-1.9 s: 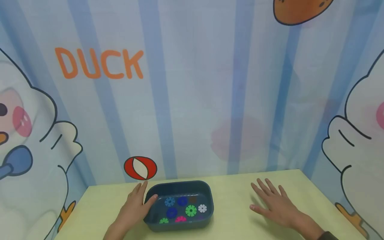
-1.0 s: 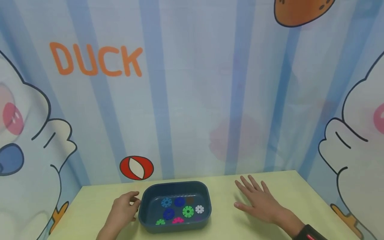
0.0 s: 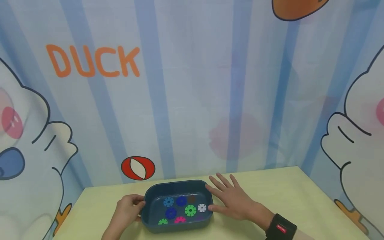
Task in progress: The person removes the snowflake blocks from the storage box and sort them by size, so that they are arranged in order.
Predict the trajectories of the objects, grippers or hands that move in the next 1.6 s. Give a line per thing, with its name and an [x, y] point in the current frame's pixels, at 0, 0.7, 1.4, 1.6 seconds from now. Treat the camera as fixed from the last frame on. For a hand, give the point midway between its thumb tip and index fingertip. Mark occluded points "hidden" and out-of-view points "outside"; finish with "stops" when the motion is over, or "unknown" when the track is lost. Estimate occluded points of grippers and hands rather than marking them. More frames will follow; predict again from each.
right hand: [206, 189] [189, 196] [188, 206] unknown

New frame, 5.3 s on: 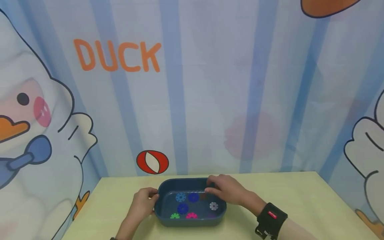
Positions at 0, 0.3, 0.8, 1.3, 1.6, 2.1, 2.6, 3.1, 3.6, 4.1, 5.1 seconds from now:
dark blue snowflake block: [194, 197] [194, 197] [194, 197] [194, 197] [195, 197] [196, 190] [202, 186] [212, 184] [223, 184] [241, 186] [246, 195]
right hand: [205, 184] [196, 187] [192, 190] [192, 192] [194, 192] [193, 186] [198, 180] [207, 179] [217, 179] [233, 180] [238, 188]

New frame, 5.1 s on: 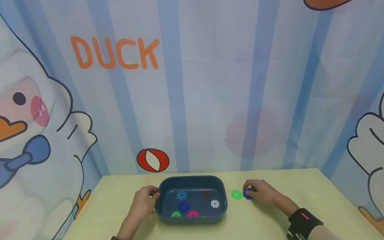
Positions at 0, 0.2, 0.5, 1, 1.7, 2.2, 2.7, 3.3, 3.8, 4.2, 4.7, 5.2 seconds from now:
dark blue snowflake block: [184, 207] [184, 207] [184, 207] [184, 207] [184, 207] [184, 207] [184, 207] [184, 207] [184, 207] [183, 206] [186, 206] [188, 199]
right hand: [240, 186] [240, 186] [240, 186] [230, 177] [209, 180] [198, 186] [187, 190] [181, 197] [182, 200] [182, 202] [184, 202] [185, 196]

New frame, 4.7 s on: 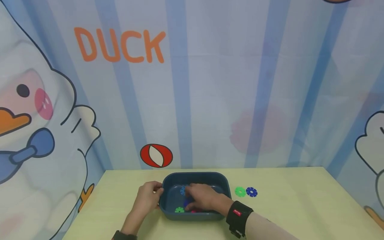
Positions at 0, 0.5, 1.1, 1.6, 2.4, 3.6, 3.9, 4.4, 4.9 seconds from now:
dark blue snowflake block: [189, 203] [192, 196] [208, 188] [220, 188] [240, 187] [265, 190] [264, 192] stops
right hand: [187, 198] [188, 192] [203, 183] [215, 180] [233, 180] [255, 183] [255, 183] [254, 184] [250, 180]

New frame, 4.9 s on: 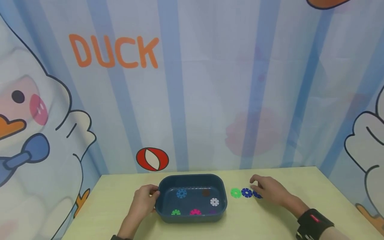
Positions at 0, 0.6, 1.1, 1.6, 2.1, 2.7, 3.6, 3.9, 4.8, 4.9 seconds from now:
right hand: [245, 181] [223, 179] [211, 177] [203, 178] [195, 180] [187, 182] [182, 188] [182, 188] [182, 190] [182, 192]

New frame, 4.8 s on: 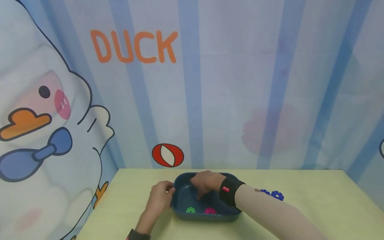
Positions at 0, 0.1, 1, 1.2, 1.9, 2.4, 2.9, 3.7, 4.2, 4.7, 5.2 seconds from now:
light blue snowflake block: [196, 193] [196, 193] [205, 180] [210, 181] [228, 178] [242, 178] [258, 181] [283, 188] [288, 193] [289, 195] [290, 197]
right hand: [196, 188] [197, 190] [202, 178] [207, 178] [223, 175] [235, 174] [249, 176] [271, 181] [277, 184] [279, 187] [278, 189]

